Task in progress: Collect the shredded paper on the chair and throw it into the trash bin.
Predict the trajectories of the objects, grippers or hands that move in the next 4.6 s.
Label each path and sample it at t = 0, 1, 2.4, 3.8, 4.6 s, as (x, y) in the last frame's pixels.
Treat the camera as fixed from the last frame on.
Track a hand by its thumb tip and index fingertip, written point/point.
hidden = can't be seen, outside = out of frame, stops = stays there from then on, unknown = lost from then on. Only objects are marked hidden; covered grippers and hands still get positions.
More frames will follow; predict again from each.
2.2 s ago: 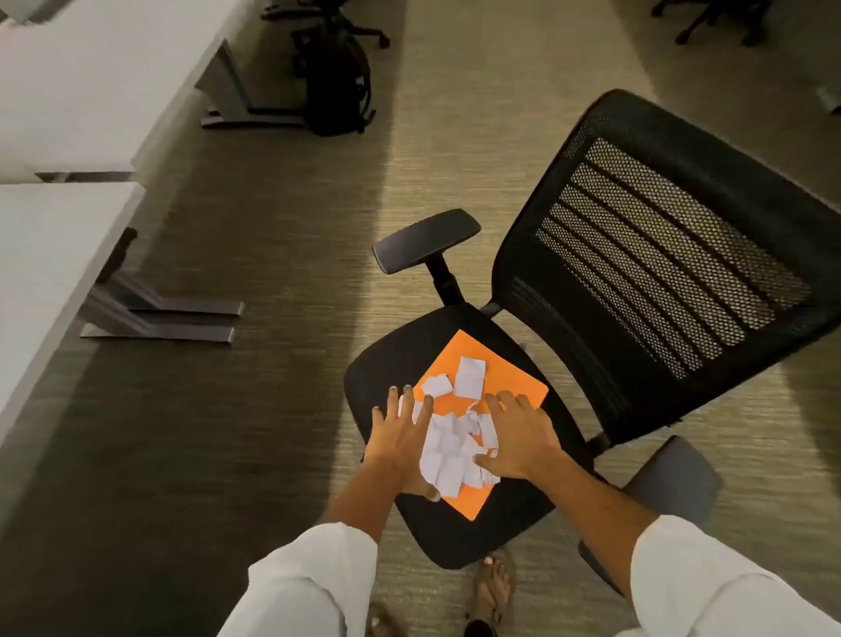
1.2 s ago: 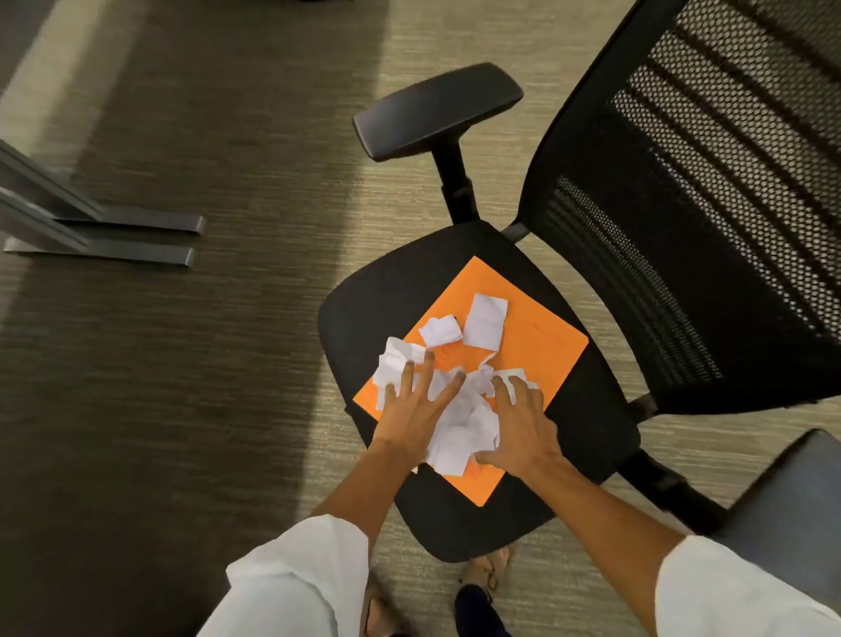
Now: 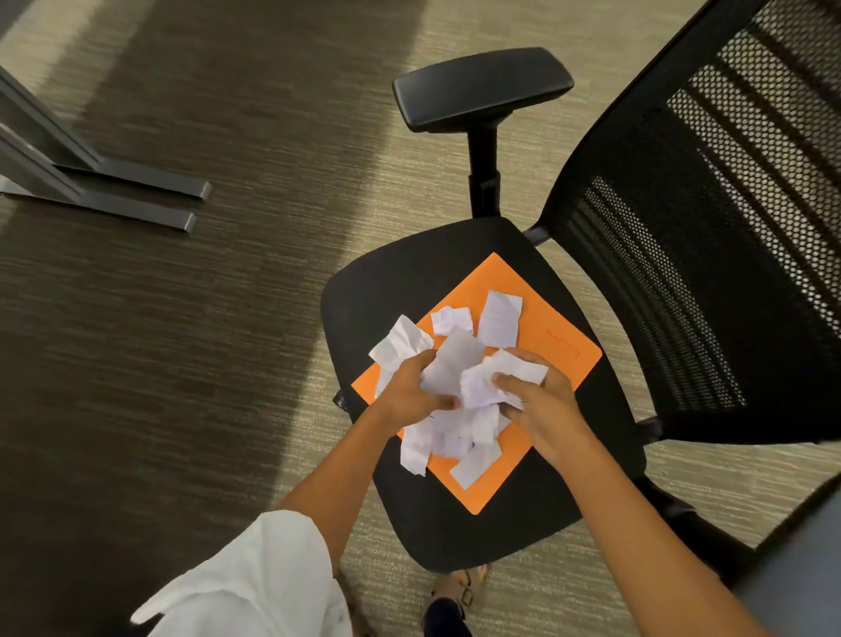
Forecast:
bunch of white paper scraps: (451, 364) (429, 353) outside outside hidden
bunch of white paper scraps: (501, 378) (486, 376) outside hidden hidden
left hand: (464, 395)/(446, 354) (437, 374)/(425, 358) outside outside (413, 377)/(391, 383)
right hand: (491, 378)/(500, 352) (494, 345)/(490, 342) outside (20, 559)/(78, 569) (492, 339)/(479, 355)

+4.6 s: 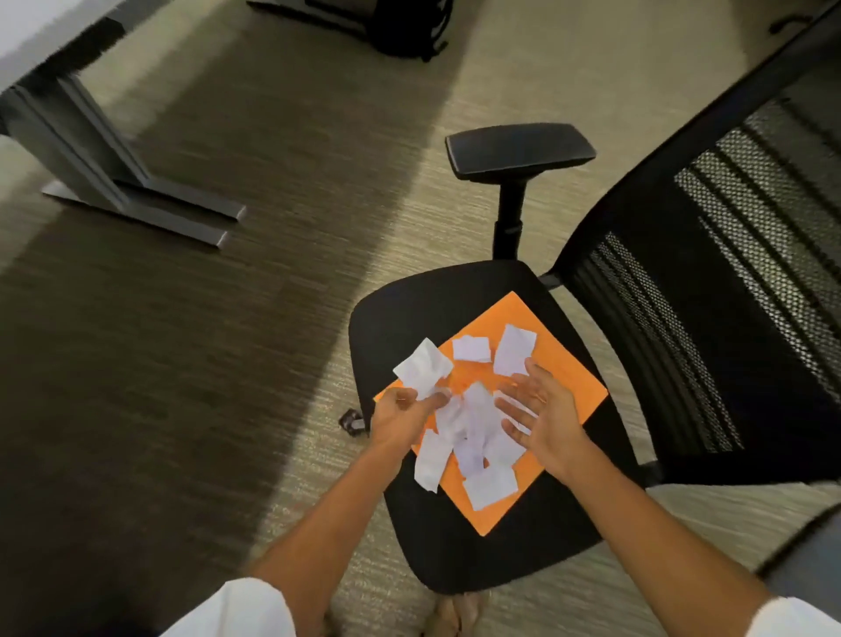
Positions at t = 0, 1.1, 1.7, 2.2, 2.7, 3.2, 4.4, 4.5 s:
large bunch of white paper scraps: (473, 431) (504, 432) (498, 423) (481, 432) (484, 431) (483, 433) (478, 484) (478, 488)
left hand: (444, 391)/(419, 398) (499, 444)/(498, 408) (483, 426)/(477, 395) (446, 474)/(410, 442) (426, 454)/(422, 459) (465, 453)/(456, 445) (457, 460)/(454, 451) (457, 460)/(452, 455)
right hand: (522, 363)/(505, 378) (544, 445)/(564, 430) (512, 427)/(515, 425) (505, 443)/(513, 438) (504, 440)/(520, 442) (493, 446)/(506, 446) (485, 504)/(502, 467) (486, 503)/(503, 475)

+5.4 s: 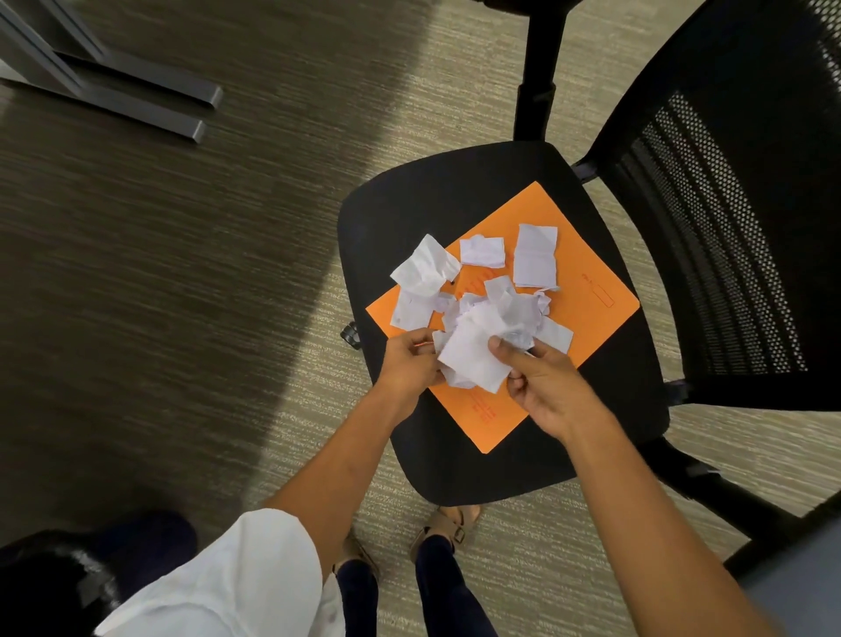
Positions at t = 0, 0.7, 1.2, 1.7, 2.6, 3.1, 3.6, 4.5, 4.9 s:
large bunch of white paper scraps: (473, 348) (437, 335) (348, 324) (351, 325) (386, 309) (366, 326) (389, 335) (433, 317) (432, 324)
left hand: (455, 353)/(458, 342) (442, 341)/(439, 328) (351, 320)/(336, 316) (351, 320)/(331, 319) (362, 291)/(392, 298) (373, 321)/(357, 311) (396, 330)/(384, 318) (447, 310)/(447, 303) (444, 325)/(439, 309)
right hand: (491, 344)/(494, 335) (423, 359)/(459, 366) (389, 317)/(408, 262) (407, 324)/(403, 289) (403, 351)/(388, 323) (474, 303)/(487, 283) (474, 323)/(480, 296) (432, 364)/(441, 307) (431, 376)/(465, 301)

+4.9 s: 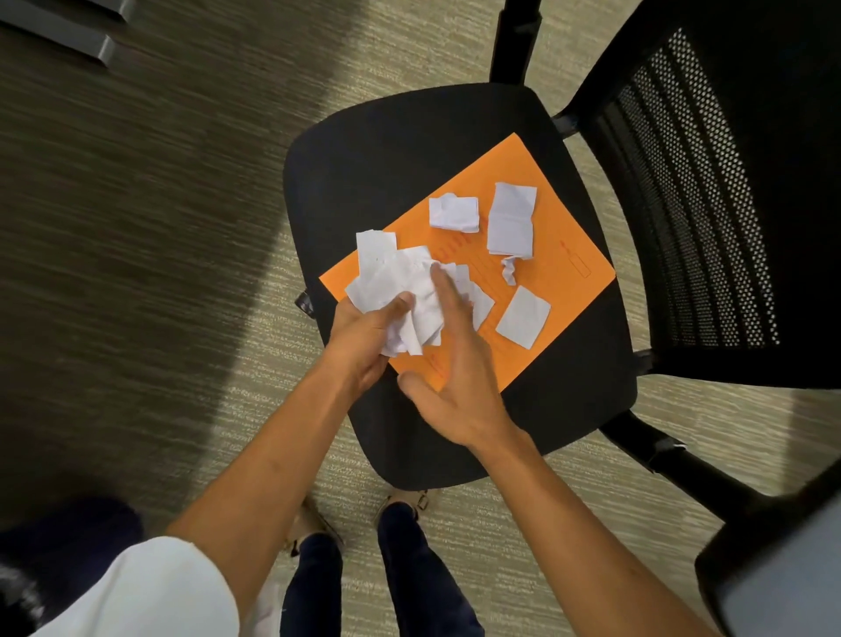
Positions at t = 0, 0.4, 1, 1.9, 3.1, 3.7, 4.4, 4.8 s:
large bunch of white paper scraps: (397, 297) (380, 298) (390, 298) (370, 306) (391, 306) (370, 288) (339, 274) (337, 278)
left hand: (411, 299)/(406, 279) (391, 298)/(383, 278) (396, 300)/(389, 279) (392, 309)/(375, 284) (402, 309)/(400, 287) (378, 285)/(375, 263) (351, 268)/(343, 247) (343, 274)/(338, 254)
right hand: (397, 359)/(436, 272) (474, 302)/(493, 293) (434, 308)/(426, 287) (510, 318)/(558, 313) (462, 310)/(473, 270) (501, 244)/(559, 249) (443, 217)/(450, 212) (411, 240)/(422, 232)

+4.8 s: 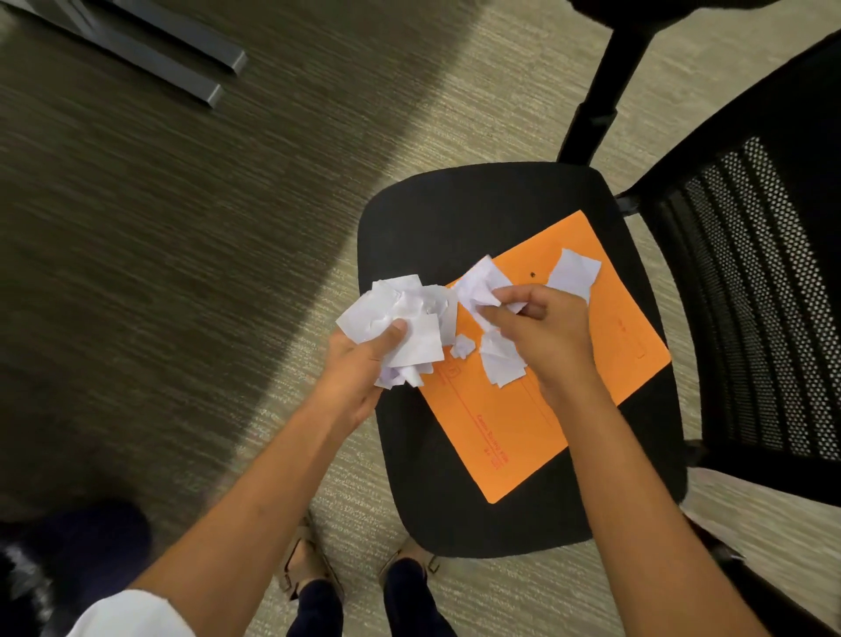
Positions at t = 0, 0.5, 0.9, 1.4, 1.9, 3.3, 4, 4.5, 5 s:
large bunch of white paper scraps: (396, 327) (349, 357) (191, 407) outside (19, 588) stops
small bunch of white paper scraps: (502, 357) (502, 357) (502, 357) (502, 357) (502, 357) (502, 357) (488, 375) (573, 281) (543, 293)
left hand: (406, 326)/(402, 306) (328, 371)/(335, 342) (100, 446)/(100, 425) outside outside (393, 394)/(383, 373) (461, 345)/(455, 325) (411, 309)/(435, 290) (477, 316)/(470, 306)
right hand: (478, 304)/(489, 299) (328, 394)/(362, 359) (49, 459)/(148, 381) outside outside (514, 412)/(542, 367) (495, 368)/(491, 345) (591, 277)/(597, 282) (555, 303)/(563, 307)

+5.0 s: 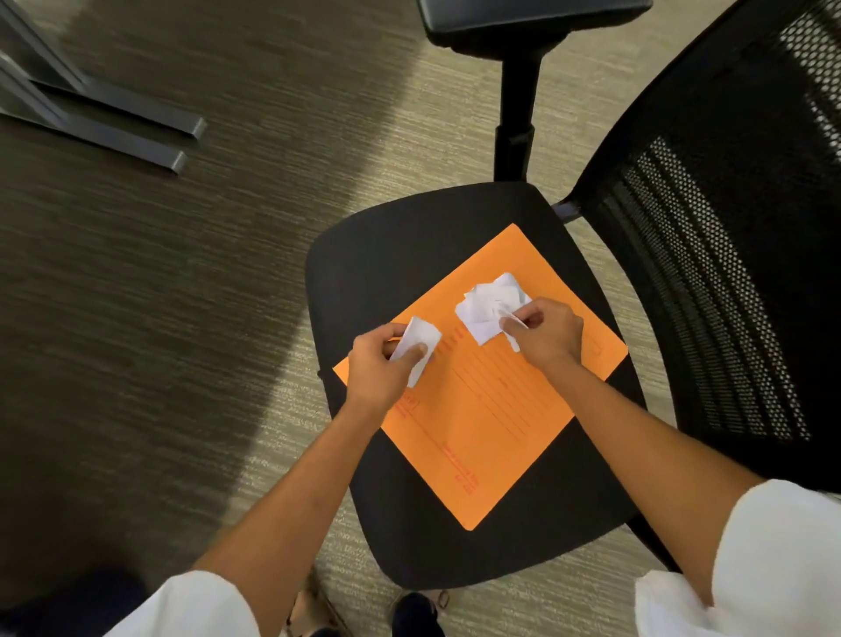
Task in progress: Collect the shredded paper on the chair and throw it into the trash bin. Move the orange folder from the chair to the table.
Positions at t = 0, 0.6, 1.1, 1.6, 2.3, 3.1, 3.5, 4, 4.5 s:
small bunch of white paper scraps: (493, 309) (439, 345) (368, 381) (256, 421) outside outside outside hidden hidden
left hand: (422, 342)/(417, 333) (403, 328)/(430, 330) (343, 375)/(363, 375) (212, 447)/(215, 460) outside outside (64, 510)/(54, 506) (318, 367)/(309, 347) (394, 350)/(385, 354)
right hand: (503, 318)/(510, 320) (445, 352)/(442, 332) (356, 406)/(369, 382) (205, 478)/(241, 423) outside outside (168, 409)/(212, 408) (470, 408)/(543, 384) (525, 418)/(579, 421)

